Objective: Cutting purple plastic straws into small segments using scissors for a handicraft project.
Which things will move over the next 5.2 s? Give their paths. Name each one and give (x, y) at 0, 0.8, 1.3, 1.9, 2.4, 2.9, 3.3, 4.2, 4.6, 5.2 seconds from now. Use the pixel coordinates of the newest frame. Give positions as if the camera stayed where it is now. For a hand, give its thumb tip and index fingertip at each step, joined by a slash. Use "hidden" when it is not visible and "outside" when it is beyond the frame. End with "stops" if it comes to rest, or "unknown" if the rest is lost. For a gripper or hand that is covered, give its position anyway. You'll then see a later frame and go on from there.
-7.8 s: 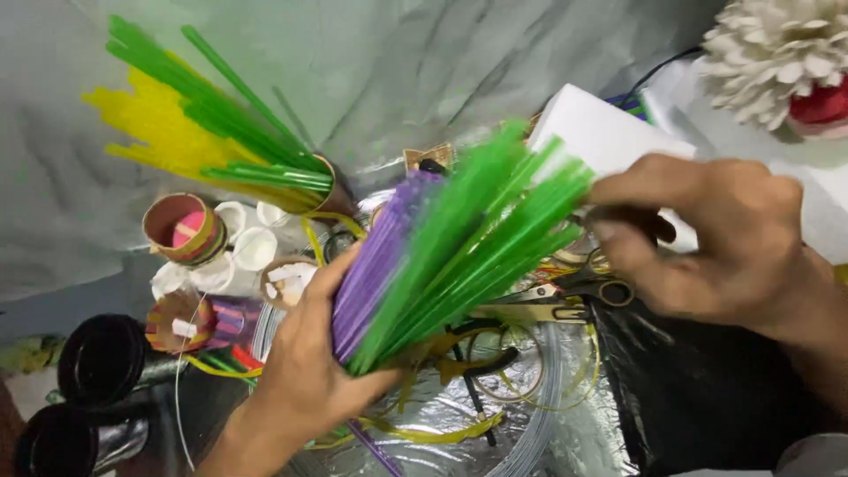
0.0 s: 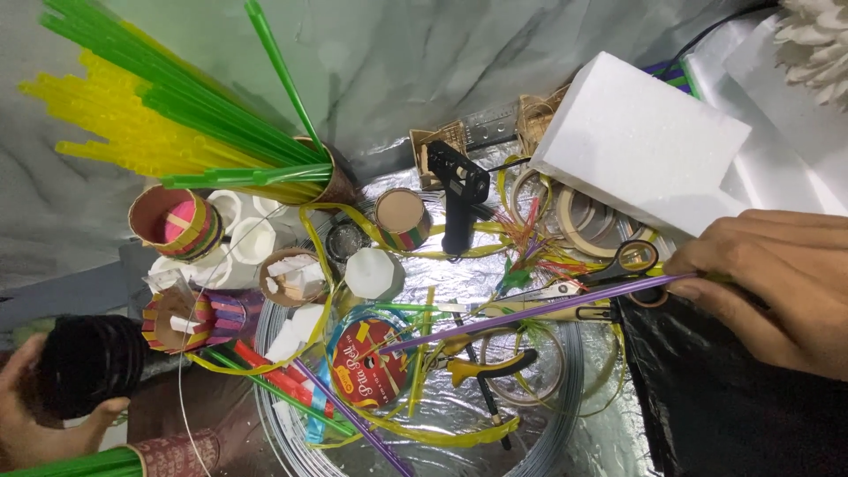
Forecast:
brown patterned cup of green and purple straws: (139, 458) (139, 458) (127, 419) (170, 391) stops
black plastic cup: (90, 364) (139, 341) stops
purple plastic straw: (537, 311) (518, 321) (509, 333) (490, 333) (491, 334) (460, 336) (457, 332) (431, 292) (413, 282) (415, 297)
black-handled scissors: (596, 280) (596, 280) (596, 280) (596, 280) (596, 280) (596, 280) (588, 296) (668, 298) (562, 302) (519, 330)
left hand: (122, 398)/(40, 348) (147, 410)/(151, 378) (210, 415)/(166, 395) (417, 434)/(421, 395) (467, 360)/(481, 332) (442, 362)/(457, 326) (441, 361)/(462, 318) (417, 320)/(432, 280) (408, 298)/(416, 280) (414, 305)/(423, 284)
right hand: (673, 290)/(663, 271) (651, 294)/(647, 276) (639, 307)/(633, 289) (562, 315)/(556, 305) (517, 331)/(512, 318) (540, 366)/(525, 361) (594, 325)/(587, 316) (745, 318)/(677, 267) (600, 362)/(568, 277) (531, 388)/(510, 315)

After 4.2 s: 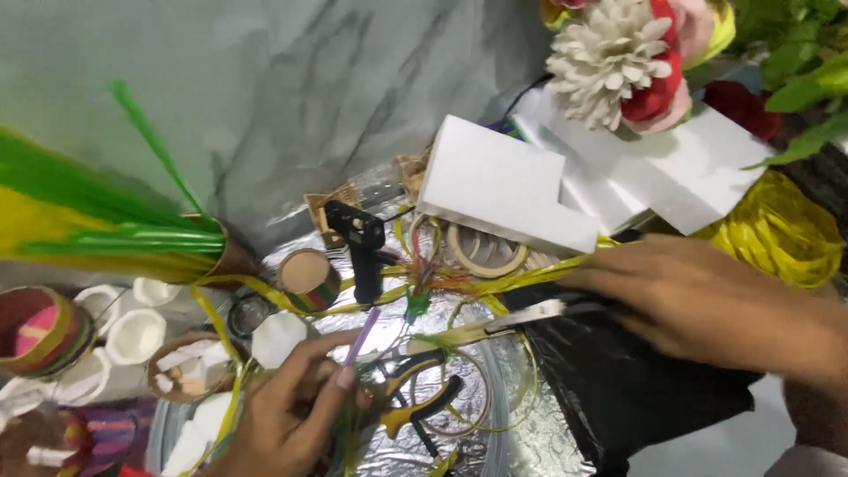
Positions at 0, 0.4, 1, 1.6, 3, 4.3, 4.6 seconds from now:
purple plastic straw: (360, 342) (342, 336) (345, 350) (381, 345) (413, 375) (409, 354) (401, 375)
black-handled scissors: (563, 307) (470, 319) (440, 356) (433, 359) (444, 387) (433, 386) (431, 401)
left hand: (349, 372)/(361, 331) (338, 352)/(345, 334) (345, 358)/(352, 336) (371, 372)/(377, 348) (396, 410)/(409, 380) (396, 399)/(402, 352) (407, 403)/(405, 364)
right hand: (623, 313)/(565, 280) (515, 368)/(475, 299) (466, 412)/(436, 348) (464, 419)/(427, 350) (495, 440)/(430, 380) (464, 444)/(422, 375) (475, 455)/(421, 388)

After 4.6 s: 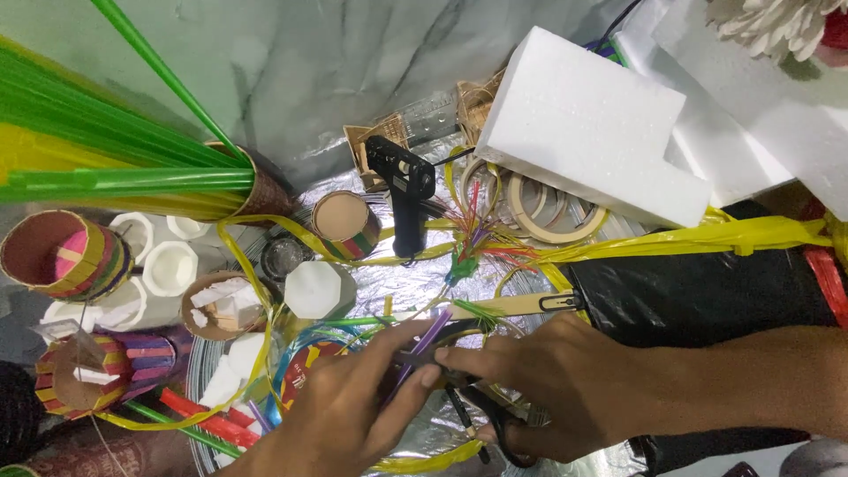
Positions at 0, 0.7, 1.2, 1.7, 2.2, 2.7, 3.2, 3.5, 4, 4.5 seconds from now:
purple plastic straw: (424, 344) (432, 358) (426, 380) (411, 340) (395, 342) (392, 321) (405, 317) (402, 307) (387, 332) (387, 316)
black-handled scissors: (457, 378) (461, 377) (464, 371) (573, 371) (699, 290) (687, 275) (475, 315) (537, 313) (503, 356) (528, 328)
left hand: (430, 377)/(430, 332) (421, 362)/(445, 349) (422, 372)/(444, 366) (403, 358)/(407, 375) (382, 363)/(381, 360) (392, 343)/(413, 335) (400, 328)/(414, 345) (389, 322)/(402, 307) (386, 340)/(385, 326) (383, 323)/(387, 312)
right hand: (501, 431)/(445, 356) (503, 417)/(449, 354) (508, 400)/(470, 358) (648, 391)/(612, 362) (760, 298)/(754, 310) (752, 312)/(747, 295) (522, 356)/(470, 302) (577, 373)/(511, 306) (559, 390)/(495, 347) (589, 390)/(529, 333)

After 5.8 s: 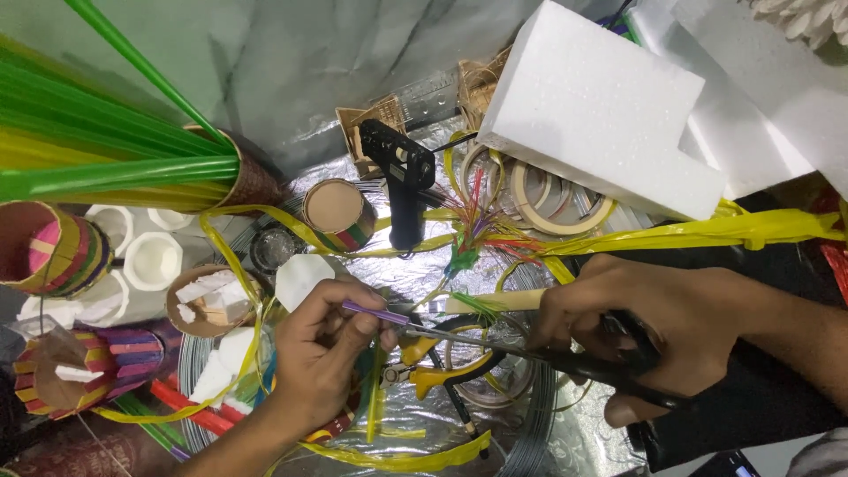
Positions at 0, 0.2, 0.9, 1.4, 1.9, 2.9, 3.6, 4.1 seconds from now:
purple plastic straw: (376, 313) (389, 323) (386, 332) (392, 335) (399, 344) (400, 342) (403, 336) (408, 342)
black-handled scissors: (543, 354) (530, 353) (500, 370) (498, 365) (496, 370) (494, 368) (498, 364) (487, 371)
left hand: (370, 318)/(379, 308) (385, 331)/(389, 315) (393, 339)/(392, 325) (391, 343)/(400, 325) (400, 348)/(411, 333) (400, 347)/(410, 330) (391, 340)/(402, 325) (407, 350)/(416, 332)
right hand: (608, 424)/(539, 362) (589, 425)/(532, 362) (547, 436)/(481, 366) (549, 432)/(481, 363) (550, 435)/(484, 369) (549, 436)/(480, 367) (563, 437)/(489, 367) (546, 442)/(476, 370)

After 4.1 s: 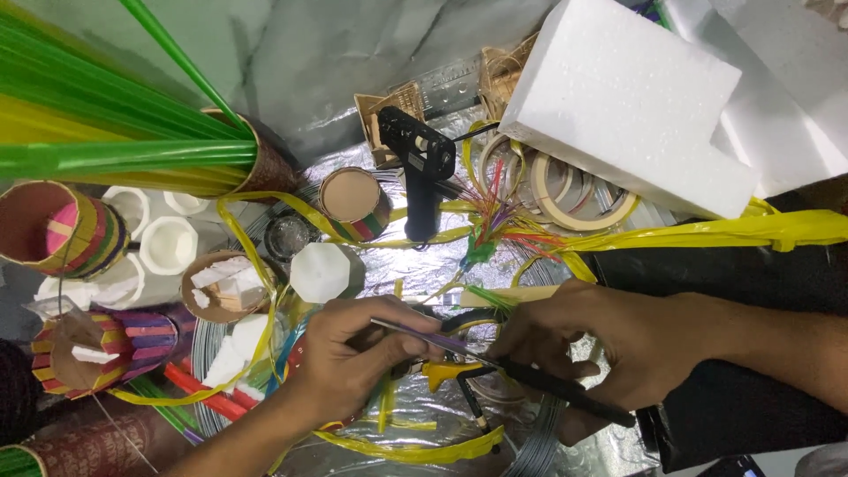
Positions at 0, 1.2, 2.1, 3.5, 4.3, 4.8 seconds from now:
purple plastic straw: (424, 335) (426, 339) (407, 317) stops
left hand: (423, 343)/(433, 325) (425, 341)/(434, 327) (392, 319)/(405, 310) (397, 320)/(405, 301) (402, 321)/(405, 297) (389, 315)/(404, 298)
right hand: (567, 441)/(493, 365) (553, 439)/(486, 361) (578, 437)/(504, 368) (573, 435)/(501, 364) (559, 428)/(487, 349) (561, 427)/(489, 347)

